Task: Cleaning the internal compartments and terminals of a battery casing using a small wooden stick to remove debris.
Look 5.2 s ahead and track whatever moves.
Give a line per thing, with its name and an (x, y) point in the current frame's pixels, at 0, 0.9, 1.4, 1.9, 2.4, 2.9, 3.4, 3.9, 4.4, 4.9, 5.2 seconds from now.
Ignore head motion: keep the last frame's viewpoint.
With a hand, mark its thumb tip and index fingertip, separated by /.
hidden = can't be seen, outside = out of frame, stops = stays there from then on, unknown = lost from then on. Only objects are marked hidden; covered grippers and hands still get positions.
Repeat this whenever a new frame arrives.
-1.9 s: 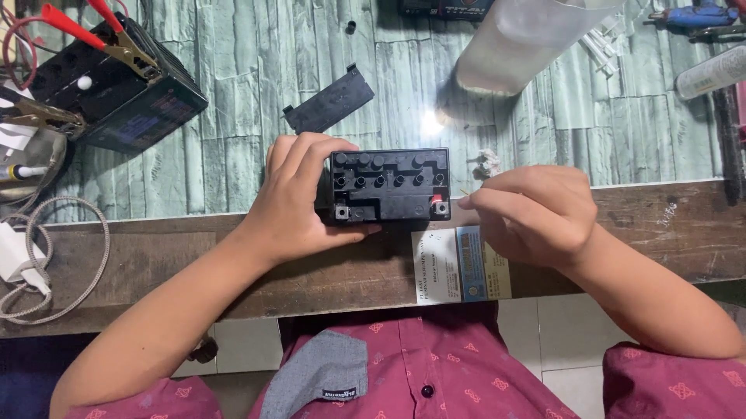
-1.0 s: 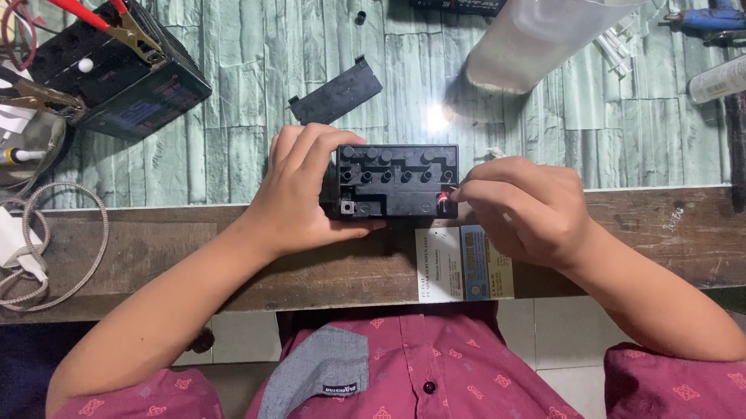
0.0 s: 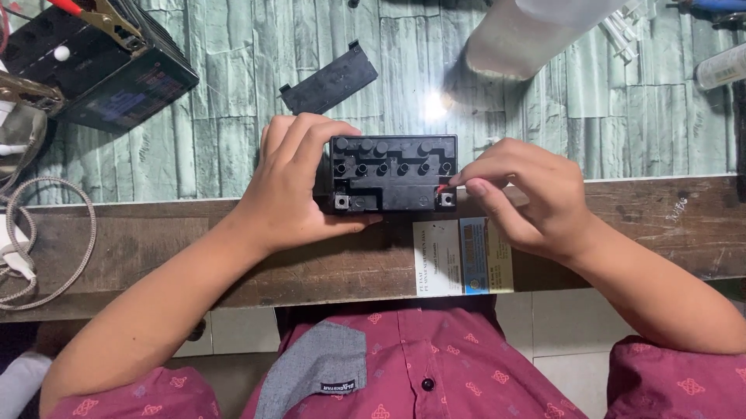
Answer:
thin wooden stick: (451, 178) (447, 190) (445, 188) (446, 191) (446, 193) (446, 194) (445, 196) (443, 187) (450, 179) (459, 189) (485, 168)
right hand: (469, 185)/(461, 185) (468, 196)/(458, 195) (468, 188)/(457, 189) (471, 194)/(460, 195) (470, 198)/(458, 194) (469, 205)/(458, 199) (470, 209)/(456, 199) (464, 194)/(459, 185) (470, 188)/(463, 183) (481, 191)/(474, 190) (523, 199)/(487, 198)

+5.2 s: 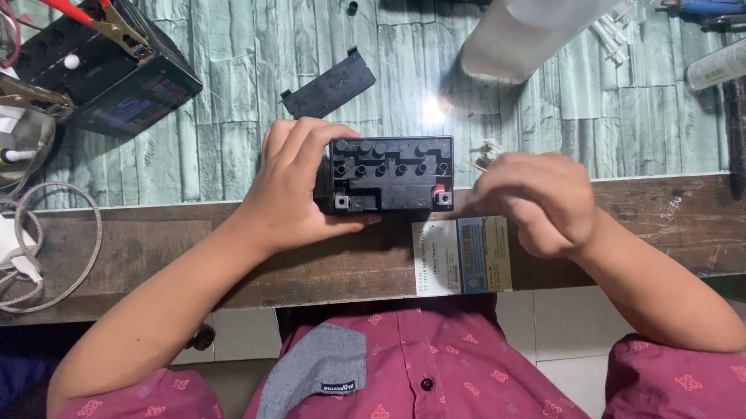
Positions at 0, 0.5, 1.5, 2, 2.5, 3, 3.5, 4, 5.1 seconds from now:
small black battery with yellow label: (392, 175) (392, 177) (391, 176) (392, 175) (392, 175) (393, 176) (393, 177) (372, 173) (378, 179)
thin wooden stick: (479, 169) (452, 177) (446, 167) (453, 169) (450, 176) (459, 182) (464, 183) (476, 144) (445, 185)
left hand: (377, 234)/(354, 140) (375, 228)/(356, 129) (377, 225)/(363, 133) (372, 221)/(359, 131) (371, 226)/(359, 133) (372, 227)/(360, 134) (377, 234)/(350, 121) (362, 228)/(326, 144) (360, 220)/(334, 161)
right hand: (517, 198)/(483, 198) (489, 190)/(455, 209) (473, 178)/(452, 179) (480, 158)/(460, 169) (464, 194)/(461, 192) (480, 191)/(472, 201) (514, 178)/(479, 187) (504, 126)/(479, 142) (455, 201)/(452, 193)

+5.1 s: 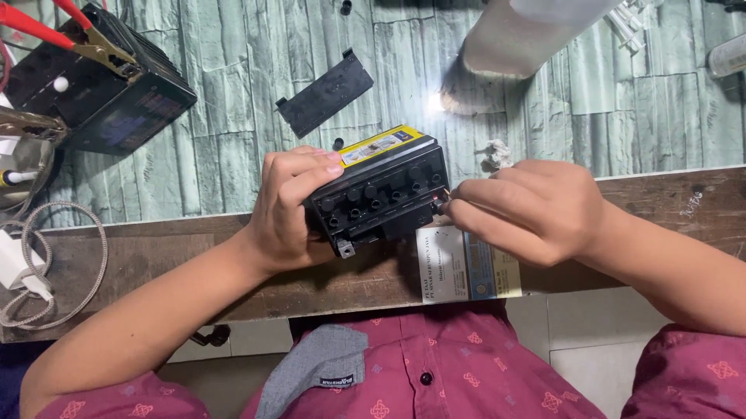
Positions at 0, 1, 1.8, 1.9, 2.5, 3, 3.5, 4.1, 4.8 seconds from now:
thin wooden stick: (448, 193) (441, 198) (453, 199) (466, 181) (477, 148) (443, 175) (444, 182) (447, 182) (442, 192)
left hand: (361, 231)/(330, 173) (364, 233)/(334, 174) (367, 238)/(335, 174) (367, 236)/(334, 172) (370, 221)/(323, 146) (372, 226)/(323, 147) (369, 249)/(328, 161) (369, 240)/(331, 164) (364, 252)/(335, 169)
right hand: (458, 210)/(455, 202) (458, 212)/(456, 202) (457, 211)/(460, 193) (481, 194)/(472, 188) (491, 133)/(475, 146) (464, 192)/(454, 182) (452, 207)/(451, 185) (456, 205)/(453, 181) (459, 206)/(452, 187)

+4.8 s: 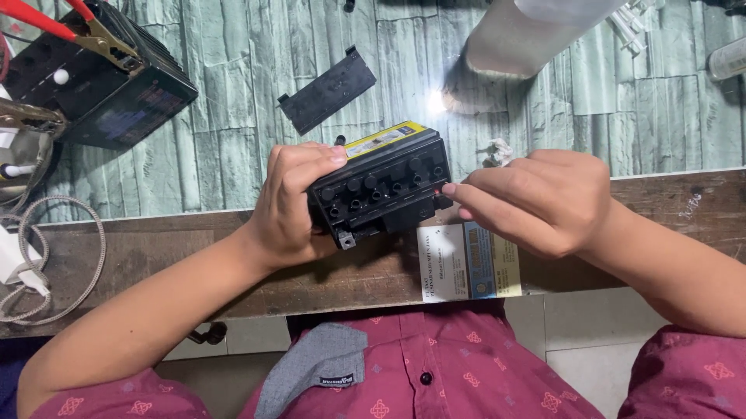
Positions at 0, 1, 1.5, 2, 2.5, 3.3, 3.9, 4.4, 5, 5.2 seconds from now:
thin wooden stick: (444, 189) (445, 194) (459, 193) (458, 170) (465, 182) (451, 186) (453, 186) (455, 192) stops
left hand: (365, 249)/(337, 165) (365, 233)/(337, 169) (365, 238)/(337, 168) (375, 237)/(335, 160) (371, 235)/(340, 170) (367, 221)/(341, 173) (370, 227)/(343, 173) (367, 226)/(344, 174) (364, 224)/(346, 175) (368, 233)/(347, 177)
right hand: (461, 204)/(454, 184) (463, 212)/(455, 191) (472, 203)/(469, 194) (486, 176)/(467, 172) (503, 178)/(481, 176) (469, 199)/(462, 190) (462, 207)/(460, 194) (463, 211)/(463, 198) stops

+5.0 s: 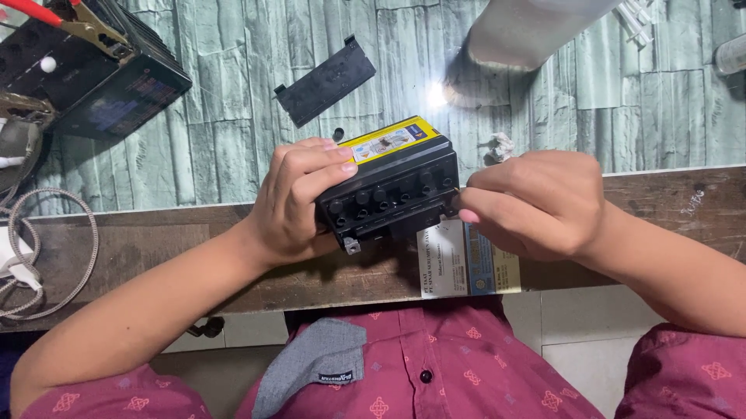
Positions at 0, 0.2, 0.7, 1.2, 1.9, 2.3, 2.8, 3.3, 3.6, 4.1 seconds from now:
thin wooden stick: (458, 190) (455, 192) (463, 190) (459, 191) (439, 194) (446, 181) (441, 189) (456, 188) (458, 195) (454, 190)
right hand: (465, 209)/(467, 197) (469, 210)/(464, 198) (478, 206)/(471, 193) (453, 220)/(457, 200) (455, 210)/(450, 188) (450, 193)/(479, 177) (449, 203)/(474, 187) (460, 205)/(468, 185) (461, 208)/(473, 188) (471, 201)/(469, 183)

